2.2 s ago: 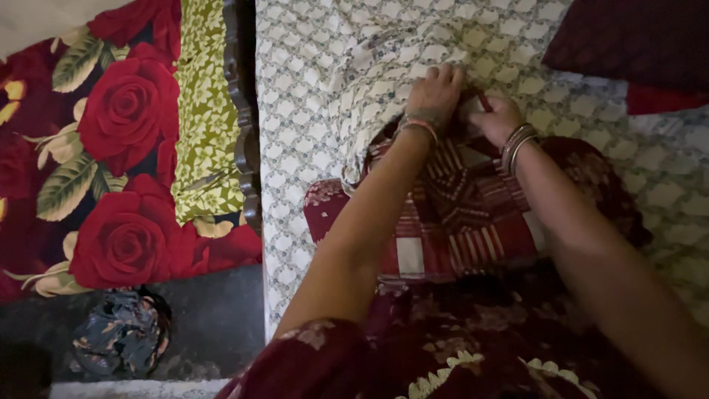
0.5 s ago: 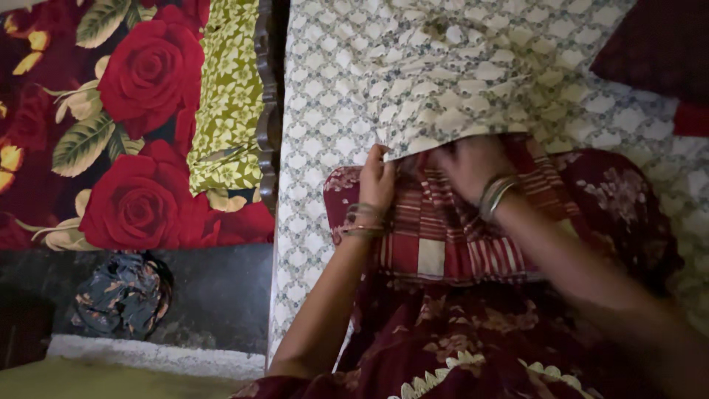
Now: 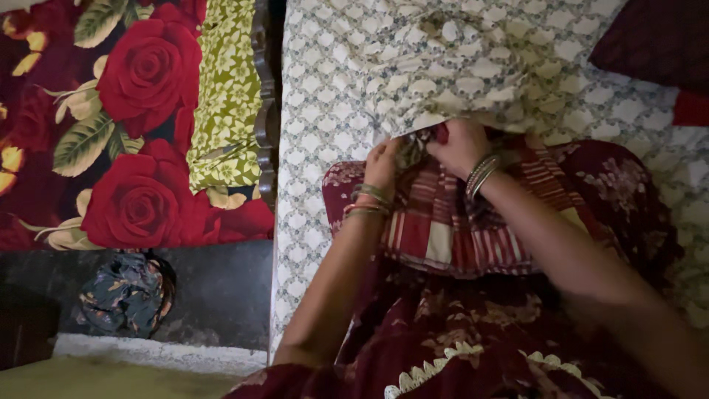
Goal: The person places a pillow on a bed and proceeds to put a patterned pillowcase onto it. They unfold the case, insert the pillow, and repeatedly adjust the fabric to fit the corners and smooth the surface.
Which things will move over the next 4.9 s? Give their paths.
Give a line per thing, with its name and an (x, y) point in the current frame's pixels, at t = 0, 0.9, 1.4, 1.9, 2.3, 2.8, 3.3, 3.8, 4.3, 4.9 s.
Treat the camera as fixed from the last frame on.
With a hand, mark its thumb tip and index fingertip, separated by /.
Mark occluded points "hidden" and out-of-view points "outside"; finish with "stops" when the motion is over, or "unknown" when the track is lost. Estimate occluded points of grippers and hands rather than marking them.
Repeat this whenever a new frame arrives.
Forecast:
red plaid pillow: (454, 211) (457, 220) (477, 219) (464, 231) (463, 240) (447, 215) stops
white patterned pillowcase: (440, 75) (434, 101) (430, 97) (421, 99) (433, 105) (430, 95) (433, 90) (433, 82) (434, 76) (427, 75)
left hand: (398, 139)/(404, 139) (392, 208)/(389, 197) (497, 127)/(509, 98) (513, 104)/(506, 103) (522, 150)/(521, 140) (375, 104)/(342, 110) (397, 133)/(374, 134) (412, 135)/(387, 122) (403, 156)/(394, 142) (396, 134)/(391, 130)
right hand: (425, 153)/(435, 135) (454, 138)/(459, 140) (493, 119)/(502, 118) (466, 125)/(471, 120) (490, 127)/(499, 121) (483, 101)/(488, 93) (482, 103)/(486, 92) (476, 108)/(481, 96) (462, 119)/(466, 102) (425, 161)/(431, 150)

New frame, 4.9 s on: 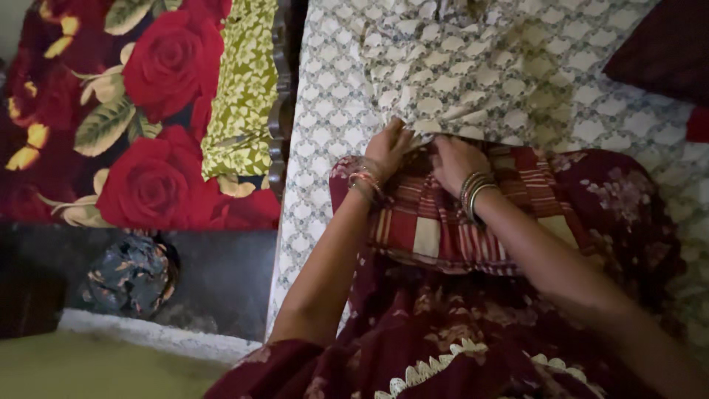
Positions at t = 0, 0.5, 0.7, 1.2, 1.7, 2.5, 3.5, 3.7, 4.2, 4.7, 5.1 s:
red plaid pillow: (454, 211) (475, 215) (487, 213) (494, 224) (483, 233) (450, 203) (481, 222) (472, 227) (474, 229) (447, 233) (485, 214)
white patterned pillowcase: (443, 72) (452, 91) (451, 94) (435, 96) (453, 100) (455, 90) (440, 99) (439, 100) (442, 99) (445, 104) (448, 93)
left hand: (409, 130)/(404, 126) (427, 199)/(415, 177) (458, 178)/(451, 146) (528, 129)/(530, 126) (495, 173)/(502, 155) (396, 158)/(396, 167) (485, 165)/(493, 150) (499, 162)/(504, 153) (528, 145)/(531, 135) (525, 179)/(535, 168) (483, 174)/(492, 143)
right hand: (436, 158)/(443, 147) (480, 166)/(493, 149) (507, 186)/(536, 157) (534, 173)/(529, 151) (522, 188)/(531, 161) (438, 239)/(440, 188) (517, 198)/(546, 169) (506, 201)/(528, 172) (512, 192)/(523, 161) (518, 191)/(514, 174) (528, 170)/(524, 157)

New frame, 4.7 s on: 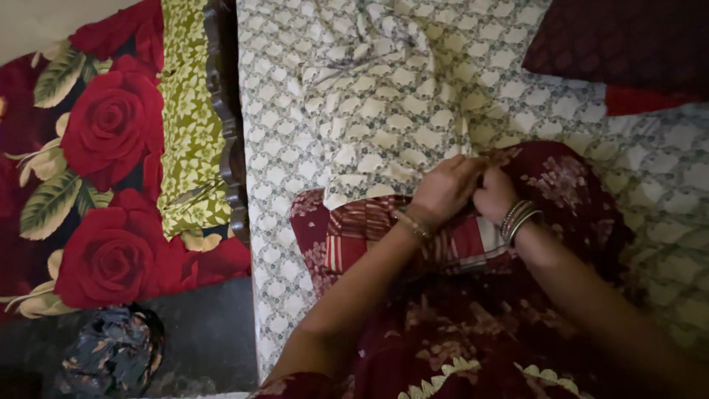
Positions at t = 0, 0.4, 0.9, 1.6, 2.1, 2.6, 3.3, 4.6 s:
red plaid pillow: (415, 236) (444, 214) (433, 234) (427, 226) (430, 228) (407, 219) (418, 212) (442, 225)
white patterned pillowcase: (385, 114) (383, 104) (380, 114) (395, 116) (390, 120) (393, 111) (406, 111) (381, 112)
left hand: (474, 175)/(481, 163) (431, 177)/(434, 147) (486, 163)/(494, 153) (406, 183)/(401, 167) (391, 207)/(389, 196) (351, 183)/(343, 177) (348, 186)/(353, 178) (441, 165)/(444, 155)
right hand: (475, 184)/(469, 168) (475, 165)/(471, 153) (461, 209)/(453, 184) (462, 193)/(474, 158) (465, 173)/(476, 140) (424, 200)/(431, 169) (408, 205)/(408, 184) (461, 186)/(471, 170)

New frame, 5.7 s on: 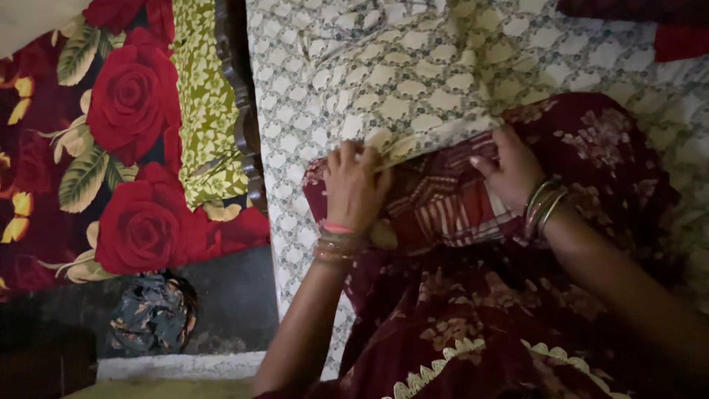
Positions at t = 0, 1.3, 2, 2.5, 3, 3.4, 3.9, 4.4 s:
red plaid pillow: (443, 197) (462, 194) (438, 205) (461, 214) (442, 219) (453, 222) (439, 203) (448, 209)
white patterned pillowcase: (399, 80) (411, 85) (410, 83) (398, 88) (397, 91) (402, 95) (397, 96) (400, 80)
left hand: (387, 169)/(378, 151) (355, 191)/(355, 191) (386, 187)/(376, 177) (491, 129)/(494, 118) (500, 134)/(500, 125) (431, 176)/(430, 162) (369, 189)/(347, 164) (407, 160)/(397, 131)
right hand: (474, 157)/(488, 120) (383, 196)/(396, 169) (444, 165)/(453, 158) (494, 173)/(517, 142) (469, 162)/(463, 144) (462, 173)/(441, 135) (480, 143)/(474, 137) (458, 146)/(453, 132)

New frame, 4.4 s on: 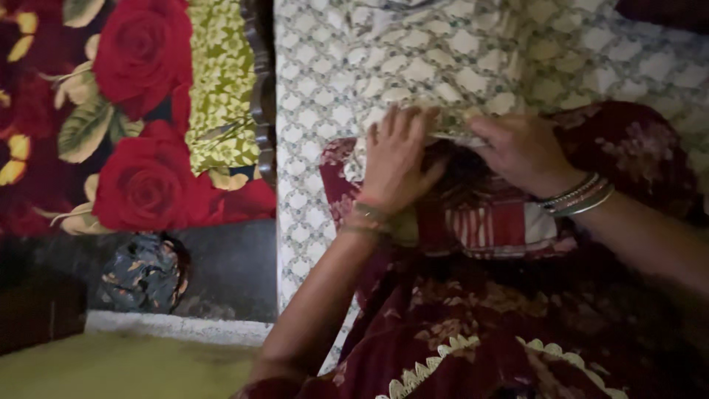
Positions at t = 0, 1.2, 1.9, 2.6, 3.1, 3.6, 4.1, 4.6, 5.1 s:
red plaid pillow: (465, 205) (565, 181) (538, 187) (549, 262) (552, 273) (536, 220) (516, 215) (484, 220) (486, 258)
white patterned pillowcase: (432, 67) (477, 48) (471, 33) (530, 93) (549, 87) (548, 49) (468, 82) (466, 84) (479, 129)
left hand: (429, 151)/(423, 120) (539, 87)/(547, 69) (501, 107)/(488, 79) (548, 207)/(542, 199) (581, 222)/(580, 207) (475, 131)/(472, 139) (529, 160)/(505, 152) (383, 175)/(386, 164) (412, 219)/(410, 202)
right hand: (483, 142)/(479, 127) (595, 75)/(583, 75) (536, 77)/(531, 59) (566, 179)/(579, 164) (602, 213)/(596, 190) (562, 138)/(558, 116) (567, 145)/(572, 117) (536, 142)/(538, 139) (539, 235)/(552, 196)

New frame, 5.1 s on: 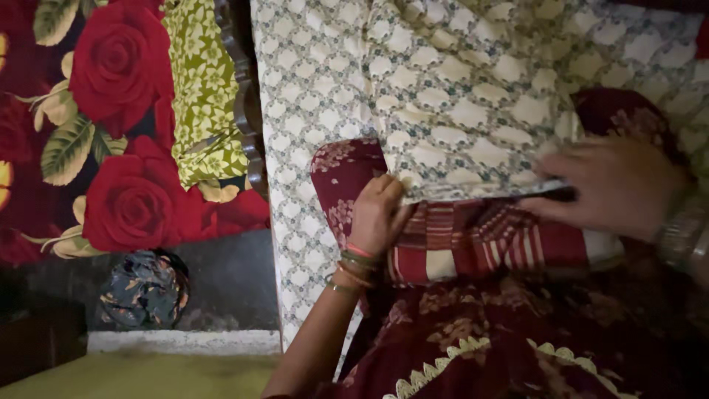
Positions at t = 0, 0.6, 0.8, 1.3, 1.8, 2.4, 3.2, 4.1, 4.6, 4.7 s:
red plaid pillow: (482, 235) (454, 199) (457, 196) (469, 202) (451, 195) (471, 186) (478, 212) (452, 216) (463, 221) (463, 224)
white patterned pillowcase: (468, 105) (453, 56) (446, 67) (441, 82) (452, 66) (455, 63) (449, 83) (421, 74) (433, 96) (432, 98)
left hand: (405, 202)/(403, 185) (376, 140)/(375, 125) (356, 168)/(354, 155) (358, 181)/(367, 163) (371, 143)/(378, 138) (409, 183)/(387, 169) (401, 177)/(384, 162) (394, 119)/(377, 123) (342, 53)/(335, 67) (335, 55)/(335, 70)
right hand: (533, 209)/(543, 169) (441, 165)/(436, 128) (417, 168)/(411, 159) (529, 137)/(524, 134) (443, 239)/(447, 157) (440, 193)/(444, 147) (516, 193)/(525, 181) (470, 124)/(468, 114) (466, 33)/(487, 14) (476, 31)/(499, 11)

